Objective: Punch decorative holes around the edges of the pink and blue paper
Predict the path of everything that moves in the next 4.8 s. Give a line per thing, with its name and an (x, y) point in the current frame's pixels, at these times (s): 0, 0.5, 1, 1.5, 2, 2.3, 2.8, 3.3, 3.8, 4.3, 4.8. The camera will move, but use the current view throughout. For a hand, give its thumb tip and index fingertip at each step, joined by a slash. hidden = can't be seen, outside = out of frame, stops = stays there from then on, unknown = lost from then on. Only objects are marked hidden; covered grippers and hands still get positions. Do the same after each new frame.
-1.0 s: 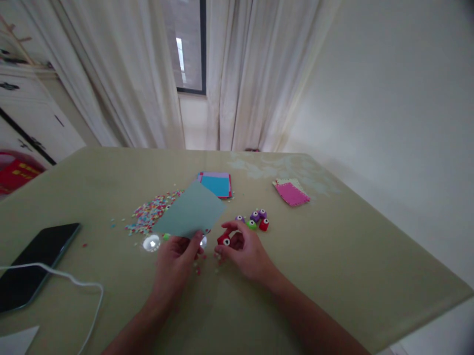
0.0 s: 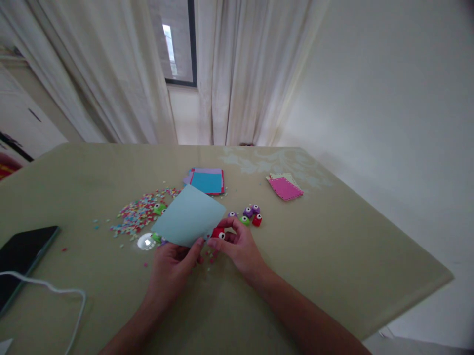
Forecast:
light blue paper sheet: (189, 217) (194, 219) (196, 221) (197, 219) (197, 219) (198, 219) (199, 218) (199, 219) (178, 211) (105, 211) (134, 207)
red craft punch: (218, 234) (216, 232) (217, 235) (217, 234) (217, 236) (217, 236) (216, 237) (214, 237) (223, 232) (228, 230) (233, 226)
left hand: (206, 241)/(202, 255) (211, 243)/(206, 261) (211, 243)/(205, 260) (211, 243)/(204, 262) (211, 244)/(206, 260) (211, 243)/(206, 259) (211, 242)/(205, 253) (211, 243)/(206, 250) (196, 231)/(199, 239) (132, 223)/(153, 232) (152, 222)/(171, 234)
right hand: (207, 243)/(219, 228) (215, 228)/(216, 232) (213, 232)/(216, 239) (212, 232)/(213, 240) (213, 231)/(215, 241) (213, 232)/(215, 241) (212, 235)/(213, 241) (211, 235)/(212, 242) (219, 232)/(219, 235) (209, 220)/(198, 212) (212, 232)/(212, 226)

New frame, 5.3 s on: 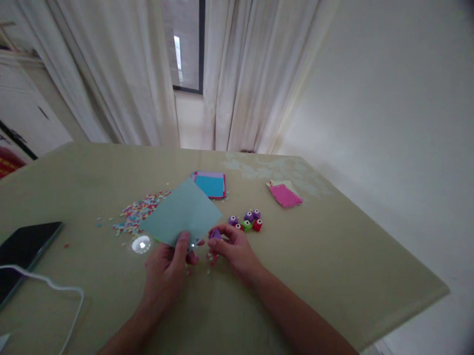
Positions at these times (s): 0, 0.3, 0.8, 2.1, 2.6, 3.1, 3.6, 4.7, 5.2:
light blue paper sheet: (183, 214) (188, 216) (192, 223) (193, 223) (191, 222) (192, 223) (197, 223) stops
left hand: (189, 233)/(193, 254) (193, 236)/(195, 261) (195, 243)/(198, 266) (200, 241)/(199, 264) (198, 238)/(198, 254) (199, 237)/(198, 255) (204, 239)/(200, 260) (206, 241)/(199, 258) (205, 241)/(199, 254)
right hand: (208, 242)/(211, 235) (205, 246)/(214, 238) (204, 250)/(220, 238) (215, 235)/(215, 232) stops

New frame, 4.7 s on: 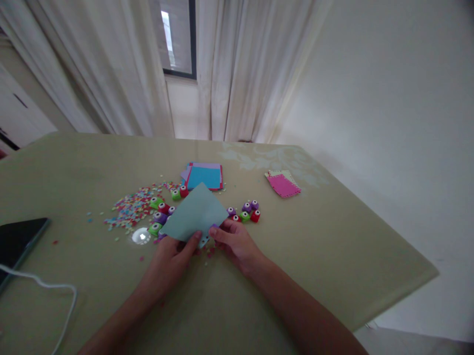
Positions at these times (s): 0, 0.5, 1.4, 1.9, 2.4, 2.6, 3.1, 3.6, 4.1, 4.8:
light blue paper sheet: (196, 213) (196, 214) (198, 219) (176, 212) (136, 208) (118, 206) (168, 206) (185, 225) stops
purple craft punch: (214, 230) (214, 229) (215, 231) (220, 226) (222, 223) (223, 221) (223, 221) hidden hidden hidden
purple craft punch: hidden hidden (174, 213) (174, 213) (174, 213) (174, 213) (205, 247) (222, 222) (223, 222) (220, 226)
left hand: (203, 234)/(196, 250) (202, 234)/(196, 247) (202, 234)/(197, 251) (192, 227)/(187, 246) unknown
right hand: (209, 230)/(210, 229) (210, 228)/(211, 230) (207, 233)/(208, 231) (211, 228)/(218, 223) (215, 223)/(209, 212) (190, 221)/(178, 206) (203, 248)/(199, 238) (214, 227)/(226, 212) (214, 230)/(228, 217) (212, 234)/(224, 222)

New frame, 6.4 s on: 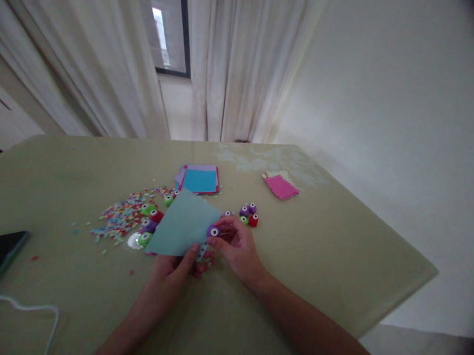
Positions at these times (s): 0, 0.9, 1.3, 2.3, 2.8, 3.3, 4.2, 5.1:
light blue paper sheet: (184, 224) (194, 227) (188, 225) (191, 230) (190, 227) (193, 228) (195, 229) (198, 233)
left hand: (205, 243)/(201, 257) (203, 246)/(199, 270) (199, 246)/(196, 263) (201, 249)/(198, 269) (204, 249)/(201, 261) (206, 252)/(201, 260) (207, 251)/(201, 265) (206, 254)/(204, 264)
right hand: (207, 239)/(216, 226) (216, 230)/(223, 213) (216, 240)/(216, 222) (217, 242)/(214, 227) (218, 234)/(217, 234) (214, 237)/(217, 241) stops

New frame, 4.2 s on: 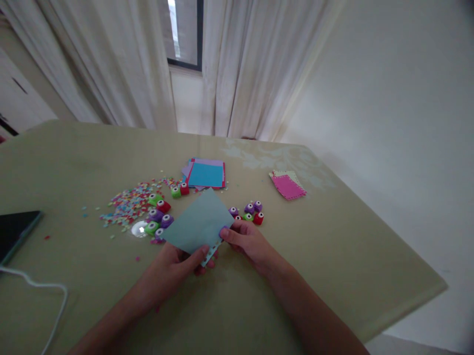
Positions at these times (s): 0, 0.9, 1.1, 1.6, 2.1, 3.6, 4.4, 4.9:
light blue paper sheet: (201, 223) (204, 227) (187, 216) (162, 208) hidden (198, 212) (204, 219) (202, 220)
purple craft punch: (224, 233) (224, 234) (225, 228) (224, 221) (224, 214) stops
purple craft punch: (160, 235) (160, 235) (160, 235) (160, 235) (160, 235) (228, 228) (225, 235) (225, 237)
left hand: (212, 245)/(206, 258) (211, 248)/(209, 257) (204, 238)/(202, 244) (187, 226)/(189, 234) unknown
right hand: (219, 231)/(220, 238) (218, 232)/(220, 238) (218, 231)/(222, 226) (214, 236)/(213, 237) (200, 245)/(192, 233) (221, 235)/(231, 223) (224, 227)/(223, 223) (220, 235)/(217, 234)

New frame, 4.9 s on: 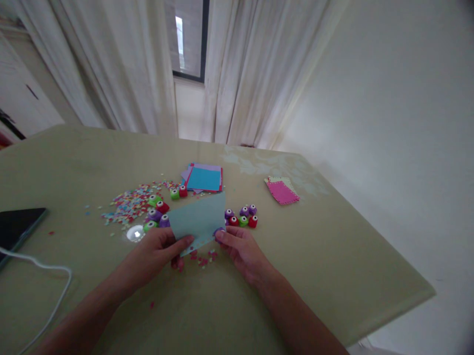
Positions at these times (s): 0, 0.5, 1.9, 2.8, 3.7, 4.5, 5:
light blue paper sheet: (199, 220) (200, 222) (194, 225) (137, 191) (156, 197) (176, 210) (176, 210)
purple craft punch: (164, 222) (164, 222) (164, 222) (164, 222) (199, 229) (218, 224) (218, 224)
left hand: (195, 239)/(183, 260) (196, 240)/(183, 263) (197, 242)/(181, 262) (146, 204)/(147, 225) (170, 217)/(172, 239) (182, 229)/(176, 257) (182, 228)/(178, 256)
right hand: (215, 233)/(212, 233) (215, 232)/(216, 235) (211, 239)/(213, 240) (217, 236)/(211, 227) (197, 241)/(198, 221) (204, 228)/(222, 216) (204, 230)/(221, 216)

